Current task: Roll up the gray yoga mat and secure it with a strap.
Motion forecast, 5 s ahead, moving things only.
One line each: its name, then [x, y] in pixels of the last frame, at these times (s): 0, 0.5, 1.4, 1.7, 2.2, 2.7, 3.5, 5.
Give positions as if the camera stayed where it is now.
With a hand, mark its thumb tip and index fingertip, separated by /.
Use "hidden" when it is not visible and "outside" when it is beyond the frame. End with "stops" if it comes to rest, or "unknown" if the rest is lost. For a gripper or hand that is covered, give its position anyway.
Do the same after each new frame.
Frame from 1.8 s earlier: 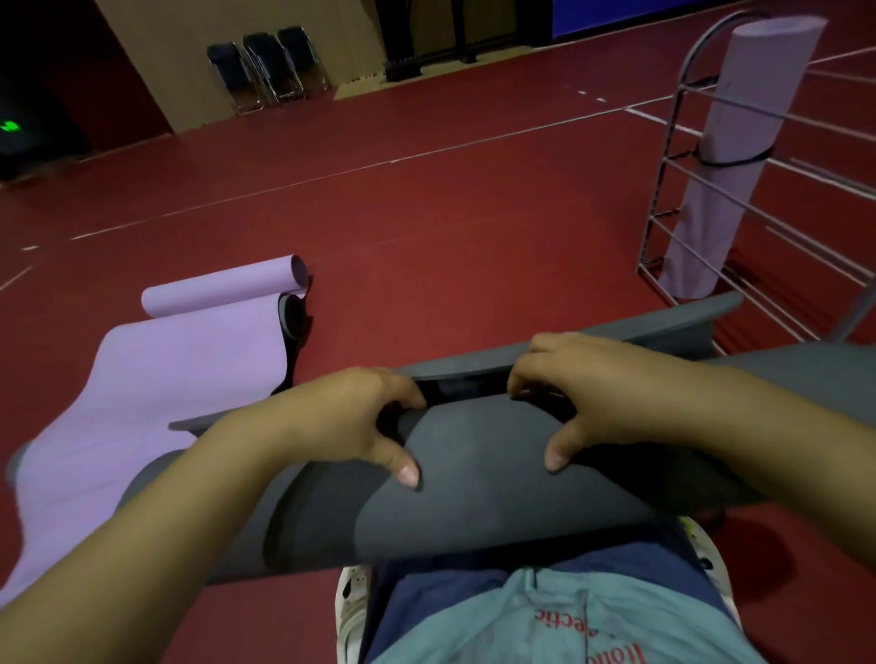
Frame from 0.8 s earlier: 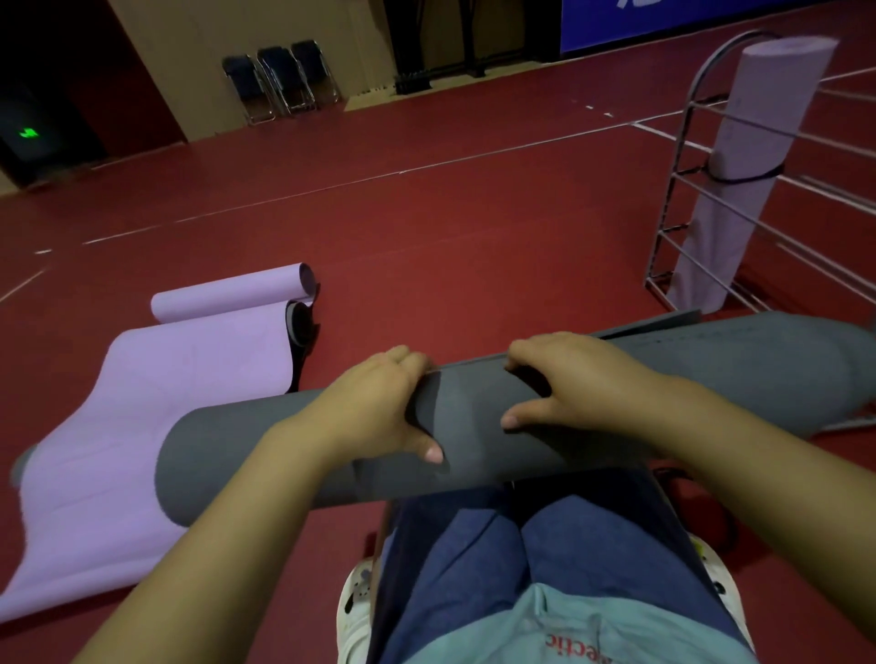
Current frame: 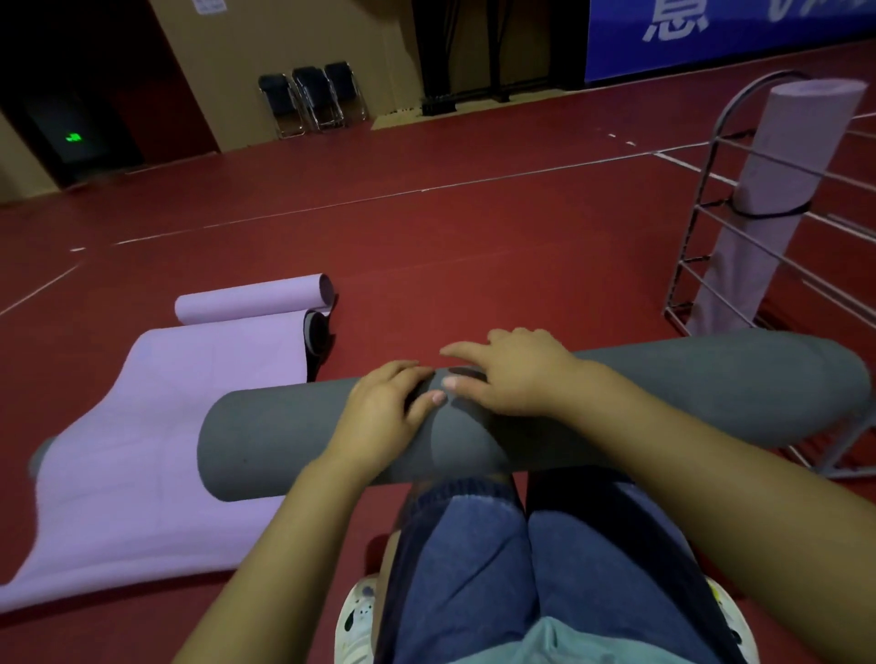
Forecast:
gray yoga mat: [527, 415] [512, 405] [394, 236] [441, 306] [464, 285] [467, 311] [483, 291] [593, 343]
left hand: [447, 392]/[429, 373] [247, 528]/[297, 496] [300, 234]/[286, 198] [382, 251]/[391, 234] [423, 141]/[443, 199] [431, 186]/[422, 243] [466, 225]/[455, 237] [609, 393]/[622, 365]
right hand: [445, 379]/[445, 345] [428, 375]/[434, 360] [423, 188]/[384, 128] [487, 205]/[465, 260] [500, 138]/[486, 110] [488, 171]/[492, 201] [493, 203]/[507, 173] [719, 460]/[712, 470]

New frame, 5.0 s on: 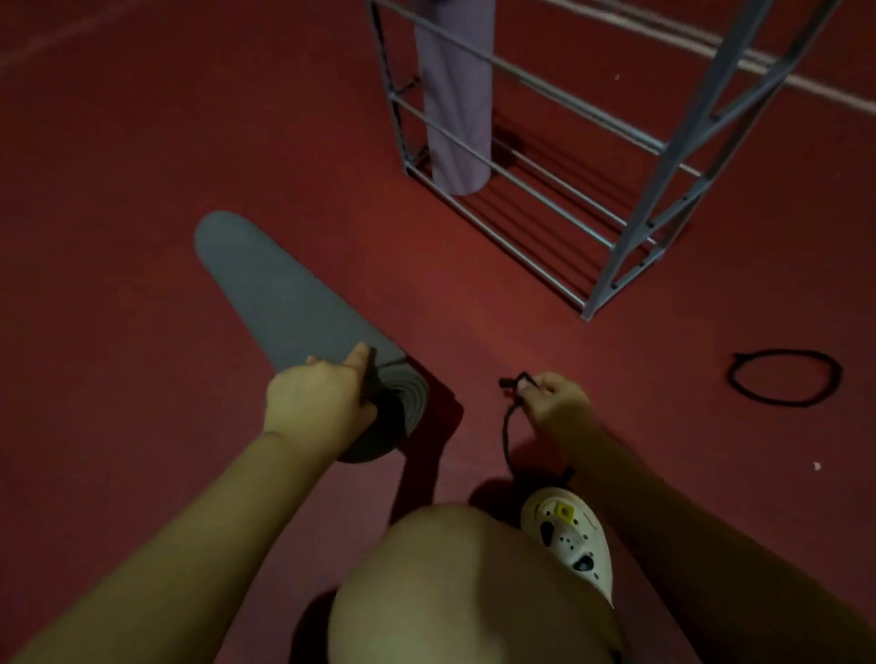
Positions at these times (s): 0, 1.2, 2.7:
gray yoga mat: [308, 326] outside [6, 636]
black elastic strap: [515, 422] hidden outside

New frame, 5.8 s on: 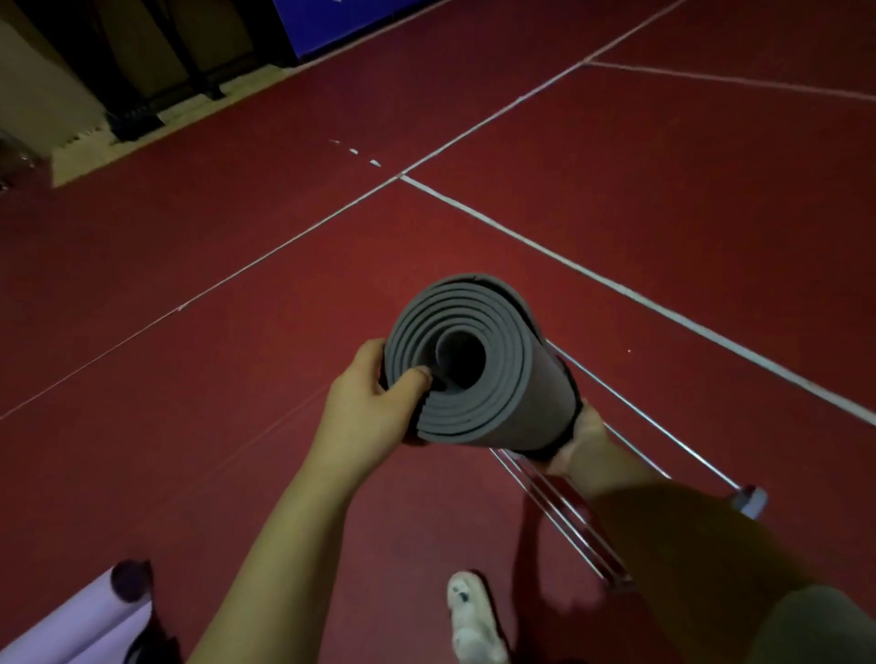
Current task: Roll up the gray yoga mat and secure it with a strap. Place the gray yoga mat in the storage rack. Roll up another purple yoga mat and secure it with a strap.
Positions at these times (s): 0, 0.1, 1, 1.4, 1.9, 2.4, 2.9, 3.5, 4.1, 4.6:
gray yoga mat: [482, 370] [481, 364] [557, 472] [585, 452] [579, 438] stops
black elastic strap: [561, 438] [542, 405] hidden hidden hidden hidden hidden hidden hidden hidden
purple yoga mat: [89, 627] [89, 627] [89, 627] [89, 627] [89, 627] [89, 627] [89, 627] outside outside outside
left hand: [422, 364]/[420, 348] [422, 350]/[421, 339] [519, 397]/[507, 390] [537, 376]/[520, 378] [420, 407]/[428, 416] outside outside outside outside outside

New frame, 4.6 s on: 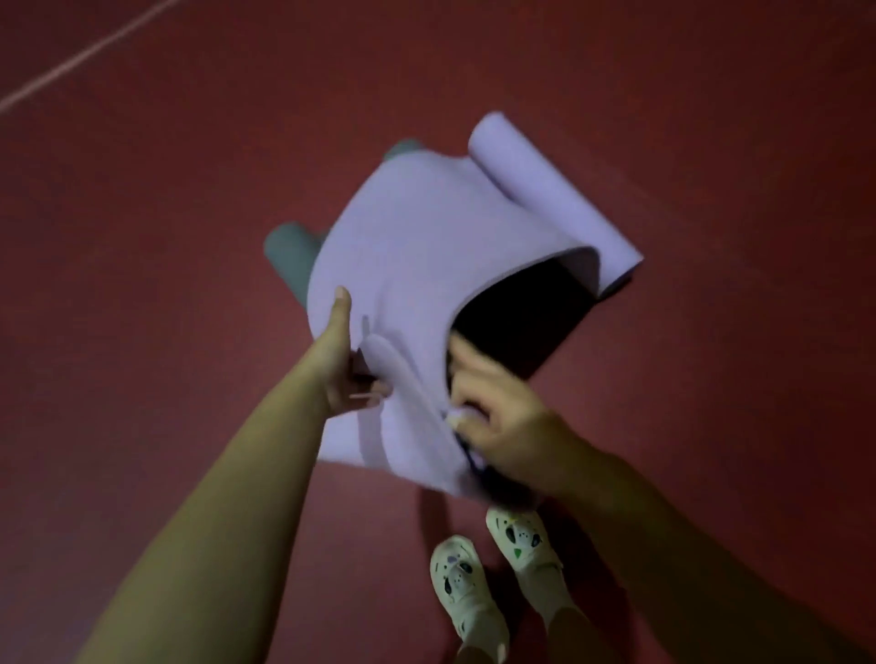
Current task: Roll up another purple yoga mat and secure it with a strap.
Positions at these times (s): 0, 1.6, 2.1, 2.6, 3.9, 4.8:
purple yoga mat: [431, 274] outside outside [851, 420] [683, 466] [614, 604]

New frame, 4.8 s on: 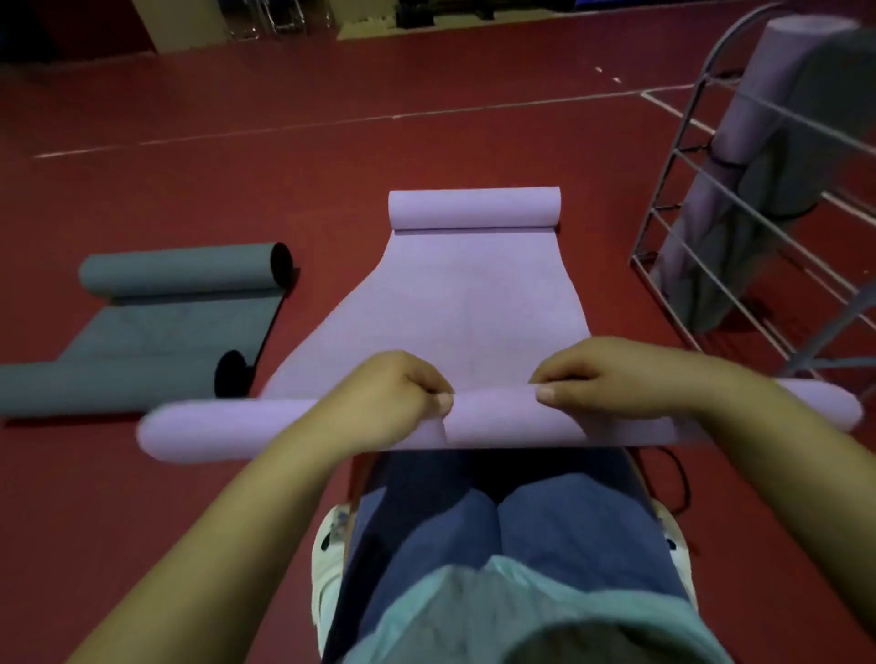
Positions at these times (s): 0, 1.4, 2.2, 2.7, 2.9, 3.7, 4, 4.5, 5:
purple yoga mat: [458, 329] [483, 365] [487, 362] [484, 355] [483, 354] [487, 340] [489, 340] [482, 336] [483, 326]
left hand: [448, 398]/[453, 406] [486, 473]/[482, 467] [462, 512]/[469, 493] [495, 460]/[498, 436] [492, 443]/[478, 439] [481, 433]/[488, 421] [477, 429]/[471, 431] [465, 426]/[469, 414] [478, 405]/[481, 385]
right hand: [534, 392]/[533, 403] [519, 472]/[517, 471] [510, 463]/[526, 461] [529, 466]/[524, 455] [523, 443]/[511, 425] [544, 478]/[540, 458] [525, 429]/[513, 414] [528, 411]/[512, 398] [546, 424]/[536, 392]

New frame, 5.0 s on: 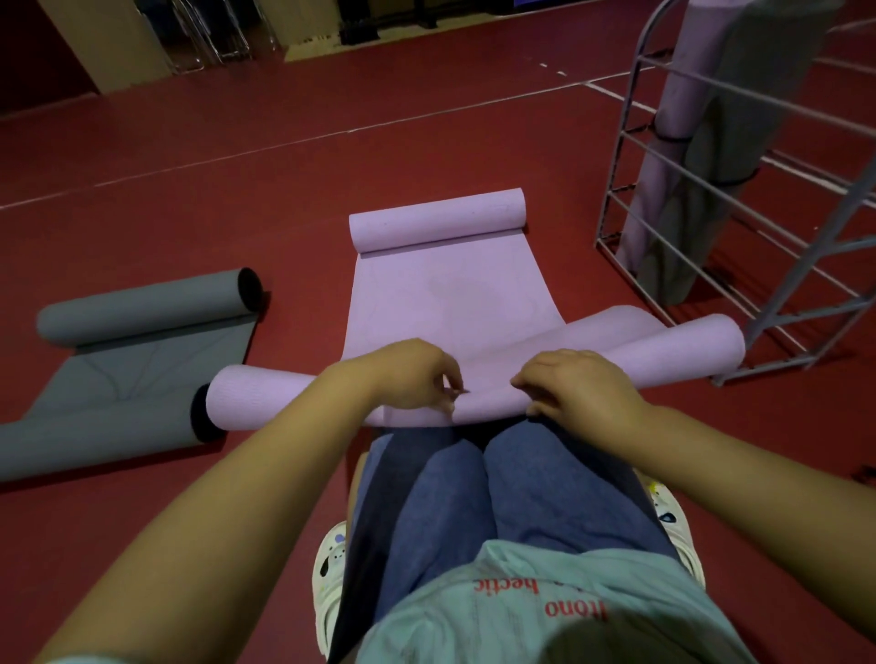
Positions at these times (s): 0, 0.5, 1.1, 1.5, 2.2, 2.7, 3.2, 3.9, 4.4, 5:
purple yoga mat: [452, 322] [447, 317] [450, 307] [448, 305] [461, 313] [454, 371] [455, 364] [455, 362] [450, 353] [450, 345]
left hand: [456, 402]/[458, 382] [439, 410]/[441, 385] [441, 378]/[443, 359] [432, 392]/[434, 357] [436, 406]/[428, 380] [460, 472]/[459, 439] [459, 448]/[462, 433] [477, 449]/[456, 415] [471, 431]/[442, 422] [467, 401]/[454, 387]
right hand: [527, 411]/[513, 381] [520, 381]/[503, 371] [511, 385]/[500, 353] [506, 368]/[495, 353] [532, 395]/[533, 373] [558, 464]/[537, 445] [516, 463]/[489, 415] [513, 432]/[499, 411] [505, 437]/[495, 401] [501, 413]/[490, 395]

